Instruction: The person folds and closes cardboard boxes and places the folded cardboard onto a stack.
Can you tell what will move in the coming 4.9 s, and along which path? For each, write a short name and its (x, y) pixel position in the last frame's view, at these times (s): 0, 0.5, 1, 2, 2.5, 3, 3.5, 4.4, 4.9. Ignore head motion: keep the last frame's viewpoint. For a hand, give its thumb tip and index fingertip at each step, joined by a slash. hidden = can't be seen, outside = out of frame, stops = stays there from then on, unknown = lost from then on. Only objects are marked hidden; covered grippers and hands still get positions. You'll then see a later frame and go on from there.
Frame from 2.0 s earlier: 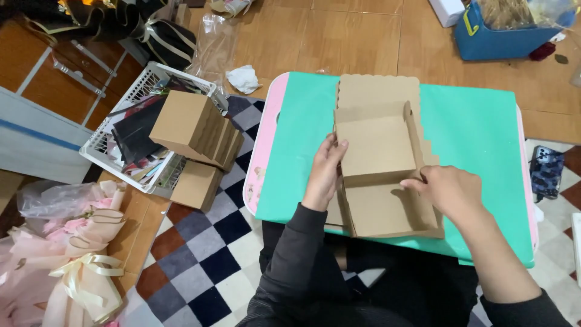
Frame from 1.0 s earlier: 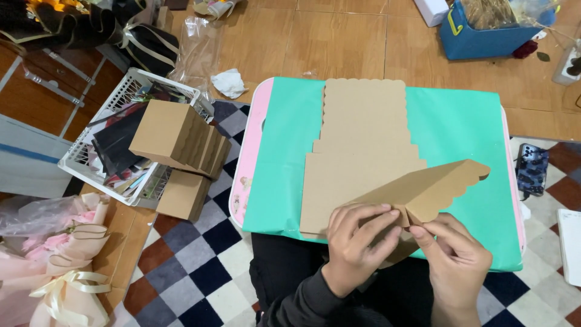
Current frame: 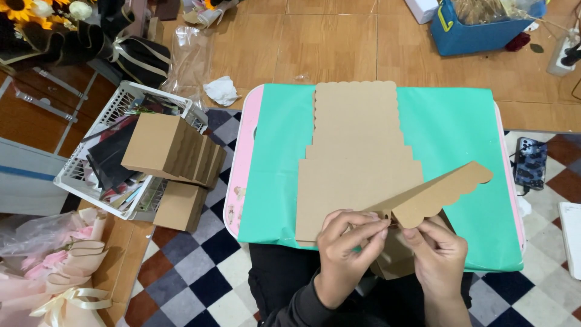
brown cardboard box with scalloped lid: (410, 216) (412, 218) (419, 220) (422, 225) (424, 221) (424, 223) (431, 218) (427, 209) (434, 209)
left hand: (385, 226)/(387, 222) (386, 225)/(382, 231) (391, 226)/(384, 231) (395, 238)/(391, 233) (392, 222)/(388, 230) (405, 232)/(397, 239) (396, 231)/(373, 226) (394, 225)/(385, 216) (404, 232)/(394, 217)
right hand: (404, 228)/(404, 218) (402, 234)/(402, 224) (401, 235)/(404, 227) (394, 231)/(398, 224) (398, 232)/(395, 230) (410, 235)/(414, 227) (405, 227)/(404, 225) (402, 223)/(405, 222) (406, 220)/(411, 220)

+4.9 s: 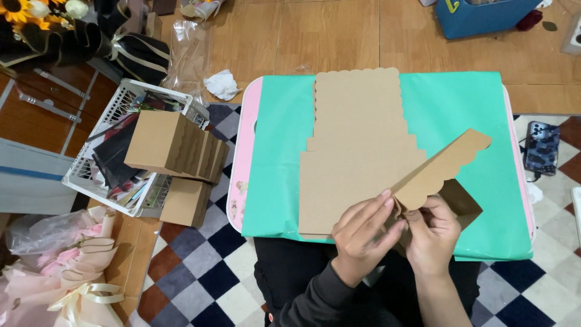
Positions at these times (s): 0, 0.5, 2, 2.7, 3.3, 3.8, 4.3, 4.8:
brown cardboard box with scalloped lid: (434, 193) (446, 216) (433, 186) (434, 195) (403, 214) (387, 216) (379, 216) (381, 212)
left hand: (403, 216)/(392, 201) (399, 218)/(386, 205) (417, 238)/(415, 199) (406, 221)/(388, 180) (401, 217)/(394, 209) (417, 226)/(415, 223) (415, 226)/(413, 224) (419, 231)/(417, 230)
right hand: (406, 205)/(411, 204) (405, 213)/(413, 201) (423, 222)/(424, 219) (429, 237)/(403, 228) (429, 209)/(472, 187) (432, 221)/(437, 217) (439, 228)/(442, 224) (427, 227)/(434, 235)

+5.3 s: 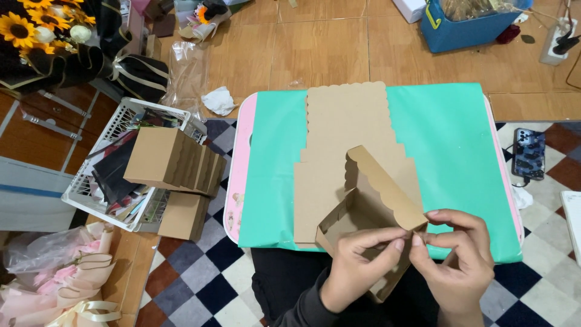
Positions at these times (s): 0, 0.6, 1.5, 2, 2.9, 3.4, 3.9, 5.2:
left hand: (401, 243)/(406, 233) (407, 240)/(407, 238) (405, 236)/(400, 240) (410, 247)/(403, 232) (400, 241)/(398, 239) (400, 237)/(397, 237) (399, 238)/(394, 238) (412, 233)/(418, 224)
right hand: (416, 230)/(422, 238) (417, 232)/(429, 249) (424, 237)/(426, 237) (416, 240)/(420, 238) (412, 243)/(415, 239) (411, 238)/(415, 241) (408, 236)/(415, 243) (406, 232)/(439, 218)

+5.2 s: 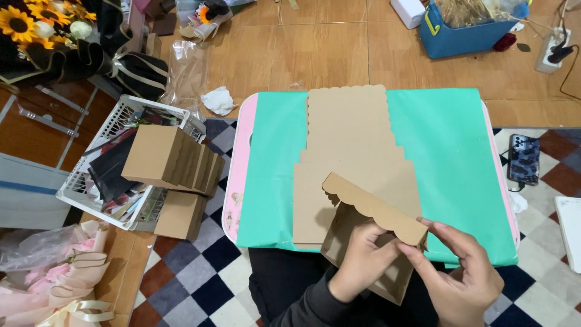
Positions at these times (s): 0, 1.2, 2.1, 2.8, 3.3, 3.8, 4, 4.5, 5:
brown cardboard box with scalloped lid: (372, 227) (381, 238) (359, 241) (361, 236) (386, 225) (392, 213) (392, 213) (399, 207) (395, 212)
left hand: (410, 238)/(415, 229) (351, 241)/(306, 202) (320, 257)/(327, 244) (328, 246)/(318, 224) (347, 232)/(339, 203) (345, 227)/(339, 201) (354, 223)/(347, 196) (356, 207)/(349, 183) (356, 208)/(347, 184)
right hand: (404, 236)/(436, 223) (451, 208)/(439, 192) (405, 271)/(390, 250) (398, 272)/(392, 254) (439, 238)/(445, 204) (458, 214)/(464, 188) (429, 235)/(456, 183) (445, 214)/(456, 169) (436, 227)/(432, 205)

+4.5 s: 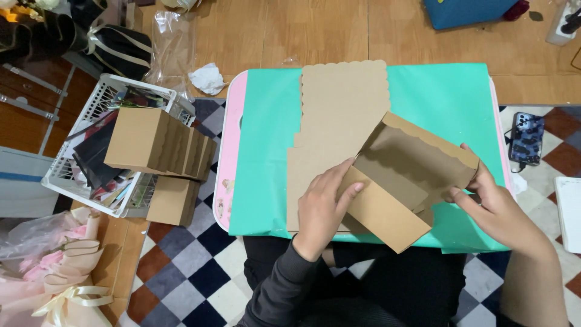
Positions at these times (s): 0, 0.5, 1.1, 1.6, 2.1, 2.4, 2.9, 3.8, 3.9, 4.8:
brown cardboard box with scalloped lid: (404, 183) (400, 189) (388, 198) (392, 198) (405, 214) (389, 212) (410, 174) (127, 280) (135, 279) (165, 210)
left hand: (360, 185)/(352, 160) (360, 185)/(350, 161) (356, 180)/(343, 158) (357, 174)/(350, 148) (374, 233)/(359, 170) (378, 244)/(382, 201) (340, 225)/(324, 168) (141, 298)/(140, 304) (145, 296)/(144, 299) (160, 232)/(161, 228)
right hand: (452, 191)/(465, 144) (442, 204)/(438, 181) (436, 219)/(424, 189) (393, 246)/(440, 189) (427, 250)/(450, 189) (408, 245)/(442, 187) (427, 214)/(428, 208) (340, 230)/(326, 212) (331, 235)/(315, 218) (352, 248)/(342, 210)

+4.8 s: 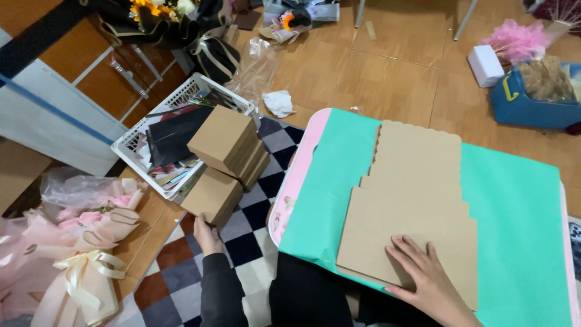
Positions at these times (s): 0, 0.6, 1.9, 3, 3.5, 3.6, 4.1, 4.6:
left hand: (201, 215)/(203, 212) (217, 205)/(203, 205) (374, 247)/(354, 206) (407, 254)/(390, 214) (405, 258)/(394, 216) (401, 259)/(393, 217) (368, 246)/(365, 217) (408, 258)/(401, 220)
right hand: (387, 287)/(387, 246) (404, 278)/(394, 254) (404, 231)/(416, 232) (394, 236)/(416, 207) (411, 263)/(439, 219) (410, 267)/(436, 218) (415, 255)/(440, 218) (402, 257)/(426, 216)

